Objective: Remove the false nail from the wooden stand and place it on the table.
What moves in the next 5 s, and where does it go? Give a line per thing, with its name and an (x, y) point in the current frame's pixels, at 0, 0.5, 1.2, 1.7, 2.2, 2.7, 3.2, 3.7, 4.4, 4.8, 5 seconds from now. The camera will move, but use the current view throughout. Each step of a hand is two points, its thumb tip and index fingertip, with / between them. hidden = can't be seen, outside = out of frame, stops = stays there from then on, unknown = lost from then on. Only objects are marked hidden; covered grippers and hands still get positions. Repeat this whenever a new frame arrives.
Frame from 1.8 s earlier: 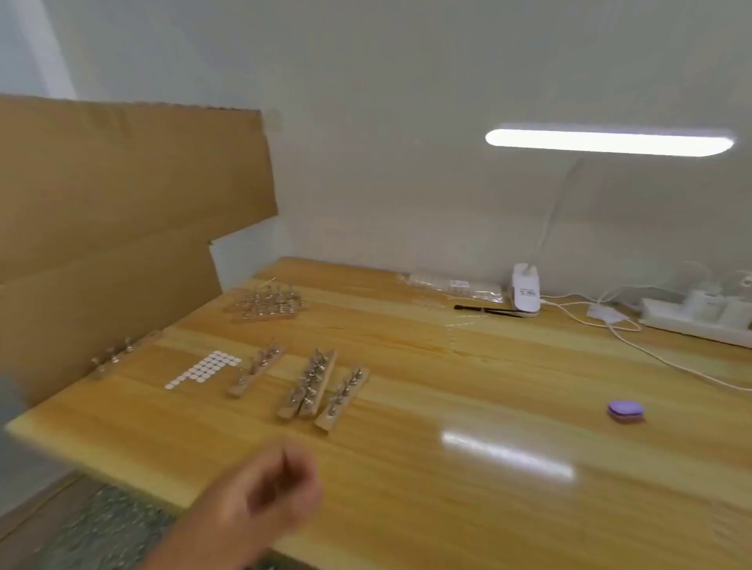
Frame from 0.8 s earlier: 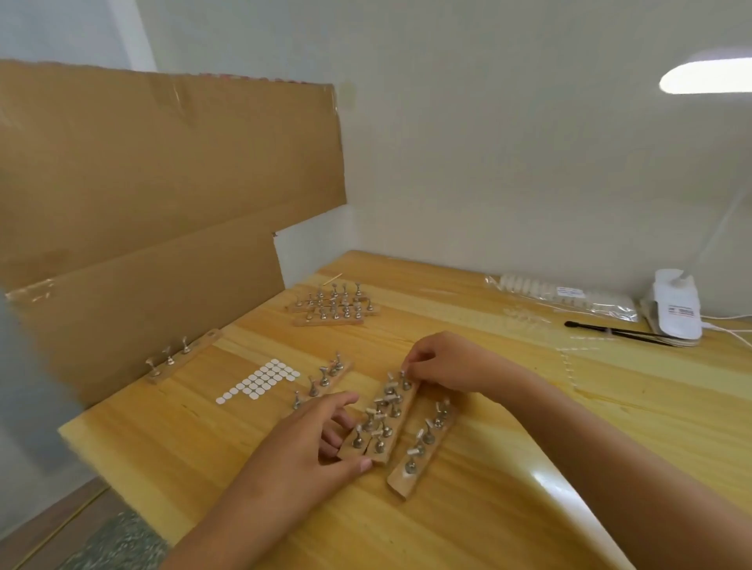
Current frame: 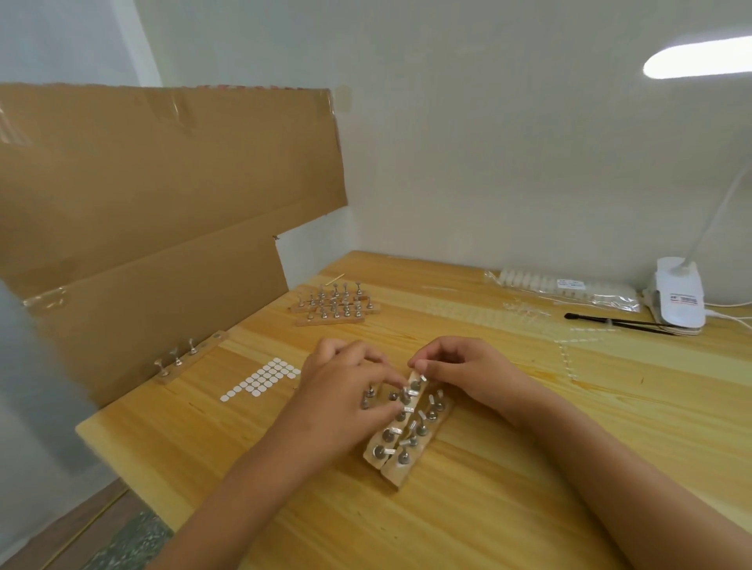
wooden nail stand: (318, 382) (318, 382) (318, 382) (318, 382) (318, 382) (318, 382) (380, 399) (420, 397) stops
wooden nail stand: (369, 397) (369, 397) (369, 397) (369, 397) (369, 397) (369, 397) (397, 410) (441, 405) stops
wooden nail stand: (395, 424) (386, 429) (396, 425) (396, 425) (396, 426) (397, 425) (414, 422) (461, 416) stops
sheet of white adhesive dots: (264, 378) (264, 378) (264, 378) (264, 378) (264, 378) (264, 378) (305, 385) (340, 390) (280, 366) stops
clear false nail: hidden (397, 393) (386, 333) (373, 361) (374, 368) hidden hidden hidden hidden hidden hidden
left hand: (408, 402)/(414, 380) (407, 398)/(400, 393) (388, 339)/(394, 332) (372, 359)/(380, 358) (372, 365)/(379, 364) (298, 333)/(301, 358) (393, 340)/(395, 352) (341, 384)/(341, 385) (291, 276)/(287, 286) (310, 314)/(299, 291) (329, 327)/(291, 275)
right hand: (412, 363)/(410, 366) (409, 362)/(403, 370) (413, 382)/(411, 383) (411, 383)/(408, 383) (410, 384)/(407, 383) (463, 363)/(453, 354) (481, 409)/(461, 386) (597, 496)/(565, 470) unknown

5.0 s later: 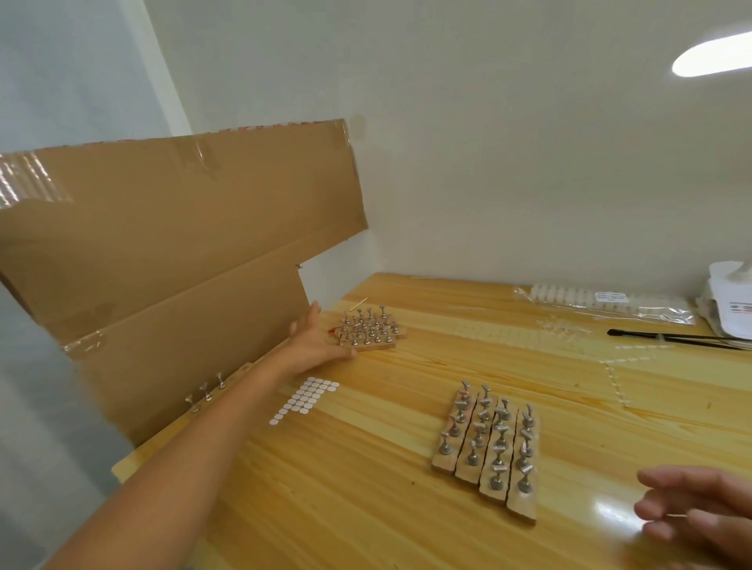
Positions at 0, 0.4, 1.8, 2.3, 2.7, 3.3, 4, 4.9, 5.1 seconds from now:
wooden nail stand: (454, 429) (454, 429) (611, 489) outside stops
wooden nail stand: (477, 438) (477, 438) (650, 504) outside stops
wooden nail stand: (499, 451) (499, 451) (696, 530) outside stops
wooden nail stand: (525, 463) (525, 463) outside outside stops
bunch of transparent nail stands: (368, 330) (373, 323) (382, 360) stops
long clear strip of false nails: (499, 336) (499, 336) (499, 336) (504, 331) (522, 352) outside outside outside (590, 359)
left hand: (355, 354)/(315, 303) (383, 339)/(334, 288) (660, 438)/(598, 394) (499, 340)/(497, 317) (513, 361)/(501, 356) outside outside outside (553, 353)/(556, 338)
right hand: (614, 482)/(568, 450) (655, 507)/(610, 477) outside unknown

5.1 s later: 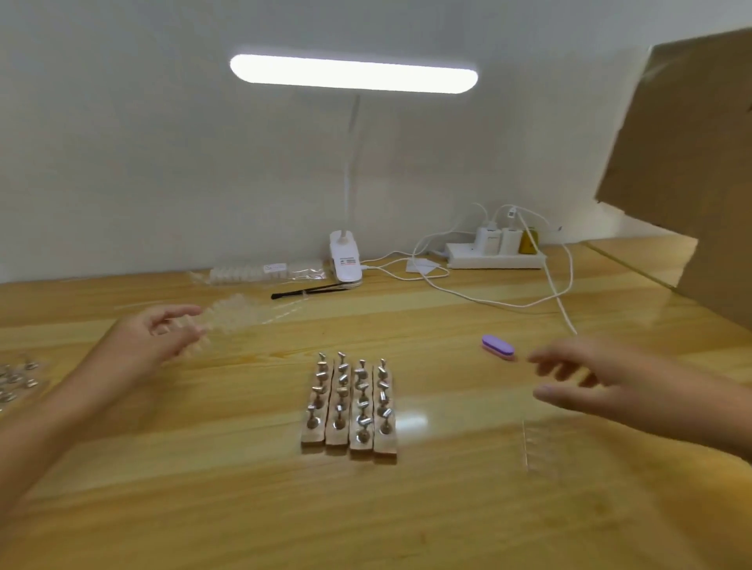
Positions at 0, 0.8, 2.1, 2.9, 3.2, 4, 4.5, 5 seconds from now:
wooden nail stand: (317, 402) (317, 402) (317, 402) (317, 402) (316, 394) (338, 361) (336, 359) (363, 305)
wooden nail stand: (340, 403) (340, 403) (340, 403) (340, 403) (335, 400) (347, 371) (345, 370) (364, 314)
wooden nail stand: (362, 408) (362, 408) (362, 408) (362, 408) (357, 402) (366, 380) (358, 383) (367, 324)
long clear strip of false nails: (241, 323) (218, 339) stops
short clear strip of false nails: (538, 449) (389, 422) (356, 417) (294, 432) (288, 411) (280, 354) (288, 359) (315, 285)
left hand: (203, 327)/(208, 313) (396, 443)/(394, 407) (371, 430)/(369, 447) (293, 468)/(324, 467) (317, 419)/(337, 423) (296, 364)/(302, 357) (299, 359)/(293, 356) (323, 293)/(318, 295)
right hand: (544, 398)/(513, 367) (384, 388)/(376, 365) (364, 424)/(366, 420) (375, 319)/(376, 320) (337, 335)/(339, 334) (406, 336)/(405, 334) (399, 336)/(400, 331) (405, 301)/(402, 301)

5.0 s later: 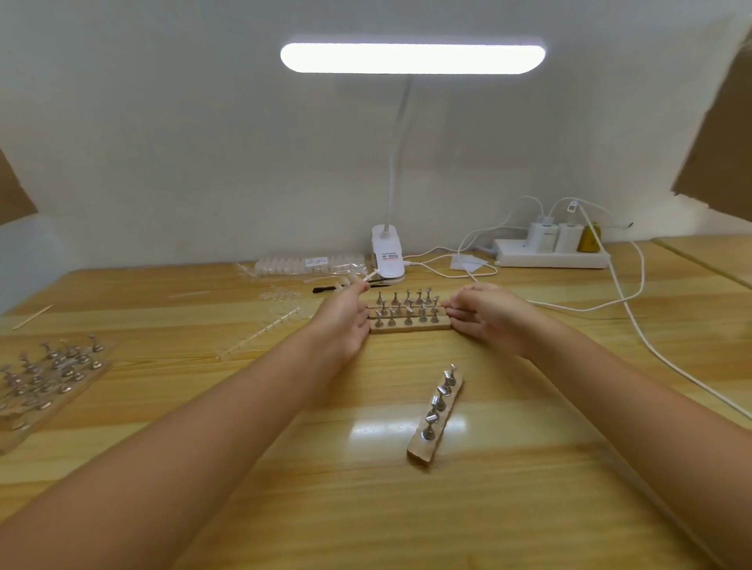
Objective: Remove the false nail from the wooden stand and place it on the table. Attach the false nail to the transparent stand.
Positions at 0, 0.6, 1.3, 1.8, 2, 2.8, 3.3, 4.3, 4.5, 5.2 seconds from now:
wooden nail stand: (436, 414) (440, 412) (432, 390) stops
short clear strip of false nails: (356, 280) (357, 389) (388, 334) (410, 379) (407, 378) (405, 387) (415, 397) (432, 419) (460, 421) (392, 367)
translucent false nail tip: hidden hidden hidden hidden hidden hidden hidden hidden (468, 372) (441, 387)
left hand: (366, 289)/(360, 290) (385, 421)/(390, 412) (400, 341)/(410, 350) (422, 405)/(432, 415) (416, 400)/(427, 409) (406, 400)/(421, 405) (412, 408)/(428, 417) (444, 426)/(461, 417) (454, 431)/(487, 422) (403, 383)/(425, 377)
right hand: (451, 300)/(448, 300) (480, 346)/(482, 347) (450, 302)/(448, 291) (436, 409)/(429, 393) (451, 411)/(430, 390) (476, 373)/(461, 361) (466, 379)/(453, 369) (455, 395)/(461, 400) (474, 376)/(477, 385) (449, 399)/(437, 384)

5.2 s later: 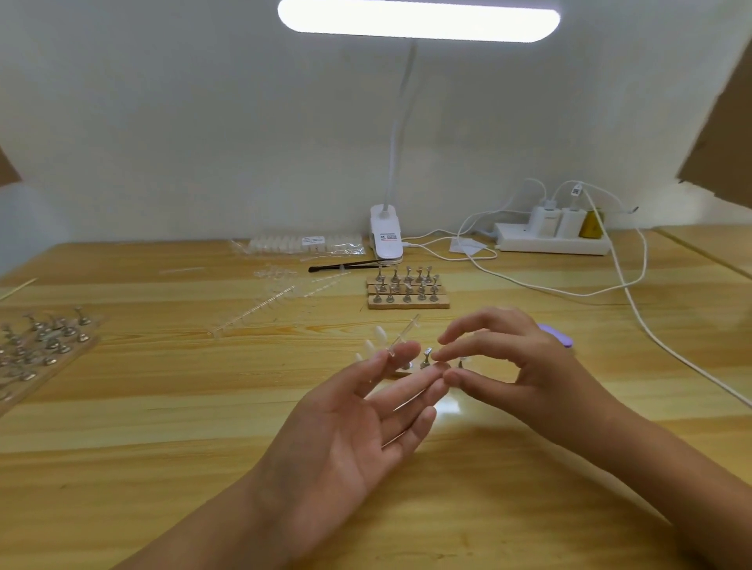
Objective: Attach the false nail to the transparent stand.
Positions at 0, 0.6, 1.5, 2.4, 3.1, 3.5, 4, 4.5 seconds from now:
short clear strip of false nails: (390, 342) (403, 352) (365, 342) (389, 355) (418, 393) (463, 442) (452, 411) (434, 398)
translucent false nail tip: (439, 364) (446, 374) (450, 346) (458, 359) (458, 359) (458, 359) hidden hidden
translucent false nail tip: hidden hidden hidden hidden hidden (456, 345) (433, 378) (425, 376)
left hand: (401, 358)/(424, 353) (416, 372)/(433, 375) (368, 348)/(397, 344) (389, 364)/(419, 366) (419, 389)/(454, 421) (456, 441)/(475, 457) (436, 402)/(473, 440) (423, 386)/(459, 416)
right hand: (448, 377)/(435, 363) (445, 375)/(448, 368) (449, 354)/(452, 345) (452, 338)/(443, 324) (429, 391)/(429, 381) (458, 358)/(466, 365) (432, 381)/(428, 376) (432, 397)/(420, 370)

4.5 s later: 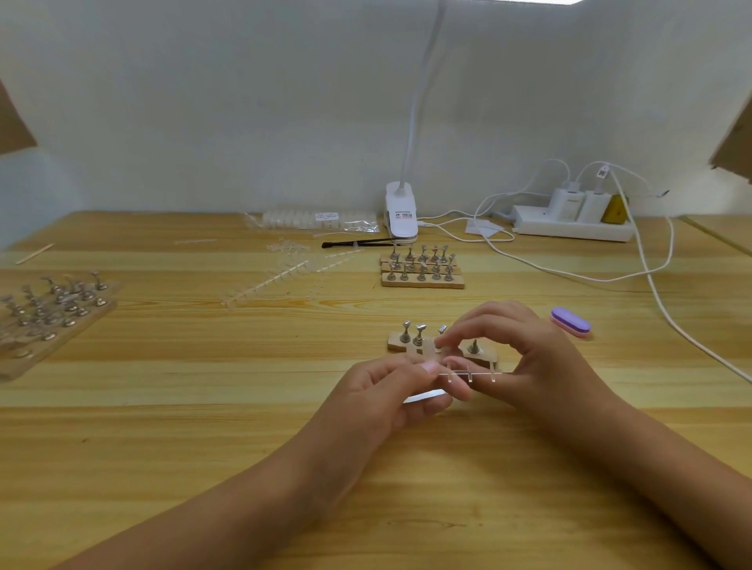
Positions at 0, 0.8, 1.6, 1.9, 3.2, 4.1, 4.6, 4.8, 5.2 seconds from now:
short clear strip of false nails: (452, 371) (456, 376) (466, 389) (465, 391) (442, 368) (476, 403) (451, 382) (448, 382) (438, 379)
translucent false nail tip: (441, 351) (455, 316) (440, 325) (439, 327) hidden (438, 330) (438, 330) (438, 330) hidden
translucent false nail tip: hidden hidden hidden hidden (439, 354) (458, 338) (436, 352) (438, 359) (443, 332)
left hand: (441, 359)/(478, 390) (445, 366)/(480, 400) (446, 375)/(483, 407) (446, 373)/(486, 406) (436, 367)/(475, 384) (445, 392)/(490, 402) (420, 371)/(466, 390) (423, 369)/(465, 390) (409, 361)/(455, 389)
right hand: (448, 373)/(436, 345) (456, 323)/(451, 310) (437, 331)/(438, 321) (435, 334)/(437, 326) (442, 361)/(434, 346) (450, 342)/(461, 348) (446, 363)/(437, 352) (445, 367)/(439, 356) (450, 340)/(438, 329)

